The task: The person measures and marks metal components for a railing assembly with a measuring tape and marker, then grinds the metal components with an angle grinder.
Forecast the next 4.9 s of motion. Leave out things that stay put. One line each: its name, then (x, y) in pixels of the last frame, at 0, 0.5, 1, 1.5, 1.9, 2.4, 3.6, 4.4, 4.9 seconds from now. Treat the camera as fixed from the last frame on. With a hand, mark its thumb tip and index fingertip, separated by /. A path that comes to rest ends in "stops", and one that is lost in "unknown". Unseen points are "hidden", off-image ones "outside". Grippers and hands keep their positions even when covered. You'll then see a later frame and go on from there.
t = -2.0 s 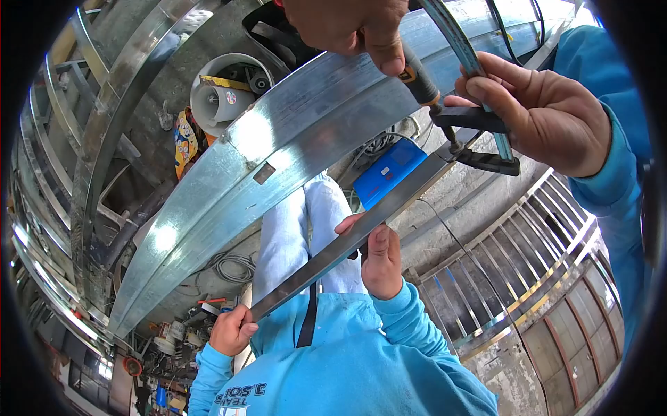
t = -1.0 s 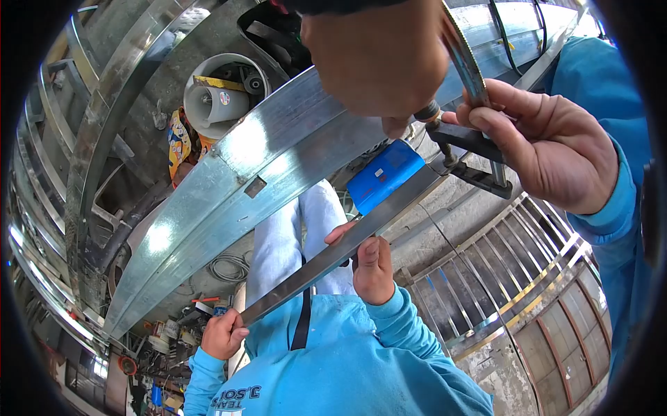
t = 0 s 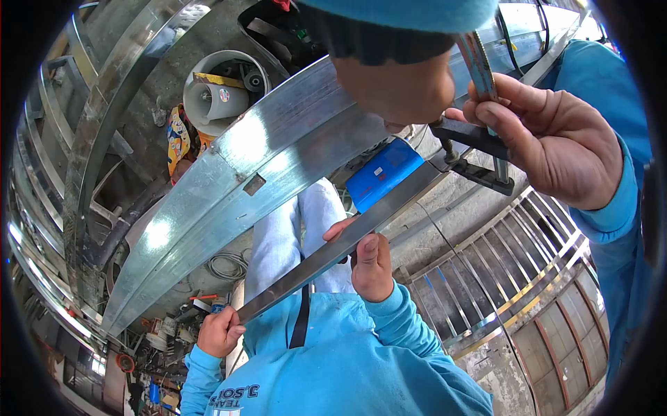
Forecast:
stainless steel bar: (340, 244) (335, 242) (335, 239) (335, 235) (335, 236) (331, 228) (335, 229) (340, 237) (342, 231)
bar clamp with black and orange handle: (471, 135) (471, 135) (471, 135) (471, 135) (471, 135) (471, 135) (481, 134) (480, 129) (485, 117)
left hand: (248, 330)/(233, 326) (238, 327)/(224, 322) (236, 325)/(221, 319) (234, 323)/(217, 317) (235, 323)/(218, 317) (233, 322)/(219, 316) (237, 329)/(224, 324) (232, 325)/(219, 319) (236, 322)/(222, 318)
right hand: (376, 244)/(329, 238) (373, 237)/(324, 233) (374, 234)/(324, 229) (371, 229)/(324, 228) (371, 229)/(325, 226) (445, 203)/(412, 196) (516, 159)/(495, 154) (524, 171)/(509, 147) (519, 149)/(502, 146)

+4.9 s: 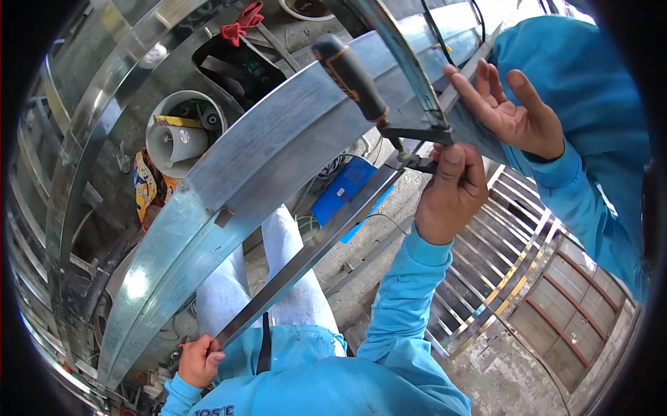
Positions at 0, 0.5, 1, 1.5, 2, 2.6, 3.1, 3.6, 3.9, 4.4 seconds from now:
stainless steel bar: (311, 253) (275, 224) (221, 225) (257, 227) (282, 240) (290, 349) outside outside (425, 396) outside
bar clamp with black and orange handle: (417, 120) (420, 130) (406, 119) (406, 119) (421, 130) (403, 165) stops
left hand: (226, 354)/(212, 353) (226, 348)/(218, 350) (222, 356)/(212, 352) (231, 355)/(219, 352) (240, 351)/(229, 350) (250, 364)/(234, 357) outside/(290, 406) (320, 381)/(318, 353) outside/(393, 378) outside
right hand: (455, 141)/(441, 142) (472, 190)/(472, 152) (413, 207)/(423, 179) (431, 181)/(438, 158) (442, 174)/(434, 156) (365, 368)/(321, 337) unknown

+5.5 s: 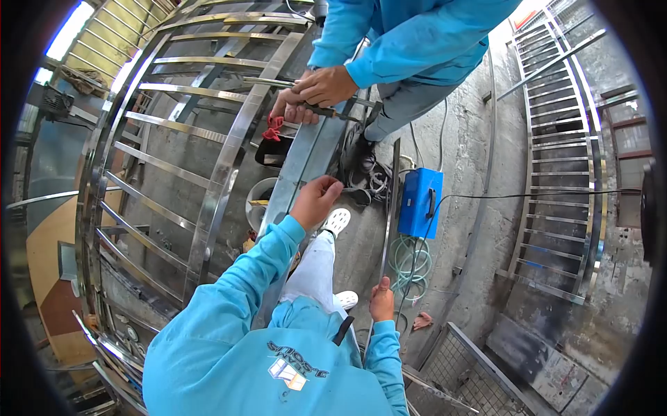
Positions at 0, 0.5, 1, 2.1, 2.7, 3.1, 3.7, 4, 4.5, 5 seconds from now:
stainless steel bar: (384, 265) (379, 269) (379, 272) (361, 254) (351, 243) (352, 237) (353, 230) (351, 229) (362, 228) (369, 222)
left hand: (339, 186)/(339, 189) (329, 202)/(329, 206) (319, 189)/(319, 193) (365, 181)/(362, 178) (362, 180)/(357, 172) (360, 177)/(357, 171) (363, 175)/(359, 168) (361, 173)/(357, 165) (371, 170)/(365, 160) (382, 163)/(379, 155)
right hand: (387, 280)/(373, 298) (380, 289)/(369, 306) (379, 288)/(368, 307) (368, 269)/(358, 289) (362, 255)/(347, 271) (361, 252)/(348, 269) (360, 248)/(346, 264) (355, 249)/(343, 264) (366, 251)/(351, 268) (376, 244)/(362, 256)

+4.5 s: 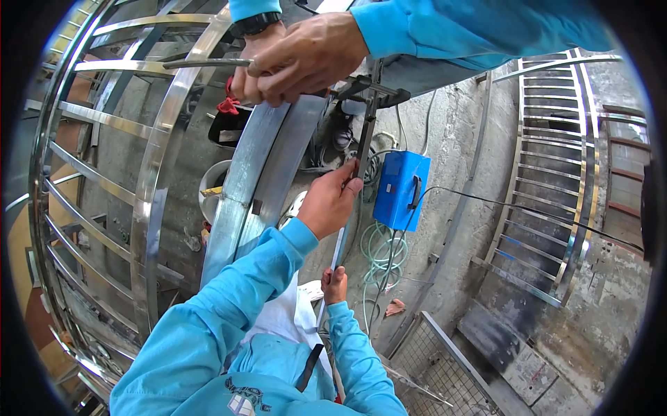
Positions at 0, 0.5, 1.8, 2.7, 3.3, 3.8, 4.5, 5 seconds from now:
stainless steel bar: (340, 250) (350, 244) (363, 209) (363, 199) (360, 197) (359, 197) (366, 198) (373, 193)
left hand: (359, 182)/(351, 162) (378, 173)/(372, 156) (378, 141)/(373, 129) (300, 127)/(296, 122) (297, 127)/(293, 123) (296, 126)/(293, 124) (406, 97)/(398, 111) (407, 97)/(397, 115)
right hand: (343, 268)/(324, 283) (356, 263)/(338, 272) (365, 231)/(347, 246) (365, 223)/(346, 237) (365, 220)/(345, 233) (362, 219)/(343, 231) (364, 222)/(346, 234) (385, 211)/(367, 225)

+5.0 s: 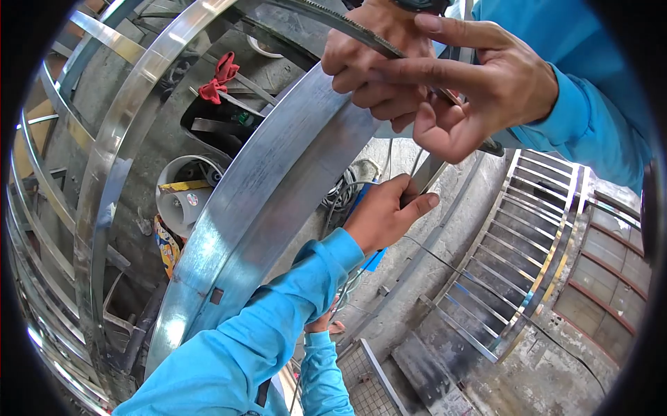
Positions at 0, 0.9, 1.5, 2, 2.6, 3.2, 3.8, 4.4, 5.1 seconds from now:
stainless steel bar: (352, 276) (358, 270) (358, 267) (341, 262) (351, 257) (352, 257) (353, 257) (353, 258) (353, 252)
bar clamp with black and orange handle: (401, 60) (401, 60) (401, 60) (401, 60) (428, 101) (429, 107) (423, 117) (432, 112) (447, 87)
left hand: (438, 199)/(413, 207) (433, 186)/(425, 200) (429, 186)/(424, 199) (406, 237)/(392, 224) (380, 45)/(369, 52) (388, 113)/(389, 97) (372, 97)/(381, 77) (411, 115)/(393, 81) (442, 98)/(401, 84)
right hand: (357, 283)/(332, 284) (348, 302)/(319, 302) (340, 303)/(314, 307) (344, 294)/(319, 302) (354, 298)/(327, 306) (350, 299)/(325, 305) (352, 302)/(327, 306) (353, 299)/(326, 305) (356, 291)/(329, 297)

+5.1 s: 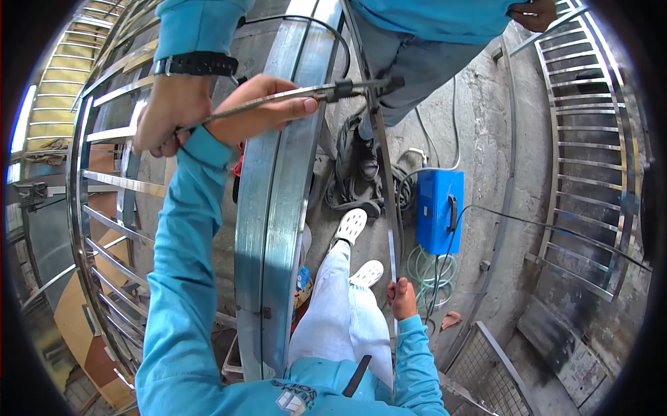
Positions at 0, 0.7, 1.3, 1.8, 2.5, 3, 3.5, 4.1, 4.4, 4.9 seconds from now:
stainless steel bar: (394, 248) (394, 242) (396, 240) (404, 233) (395, 252) (397, 248) (393, 221) (398, 210) (393, 208) (399, 210)
bar clamp with black and orange handle: (323, 90) (316, 85) (315, 85) (305, 90) (335, 126) (318, 130) (310, 139) (304, 137) (306, 138) (352, 128)
left hand: (317, 107)/(303, 112) (298, 99)/(286, 88) (309, 110)/(297, 72) (320, 100)/(303, 76) (346, 129)/(329, 119) (330, 128)/(326, 128) (334, 128)/(329, 130) (331, 125)/(327, 122) (337, 124)/(330, 122) (346, 133)/(326, 124)
right hand: (403, 282)/(390, 294) (403, 272)/(389, 287) (404, 264)/(392, 275) (402, 271)/(397, 283) (383, 289)/(376, 294) (386, 274)/(380, 278) (399, 221)/(381, 218) (404, 202)/(391, 217) (401, 204)/(383, 219) (406, 208)/(388, 236)

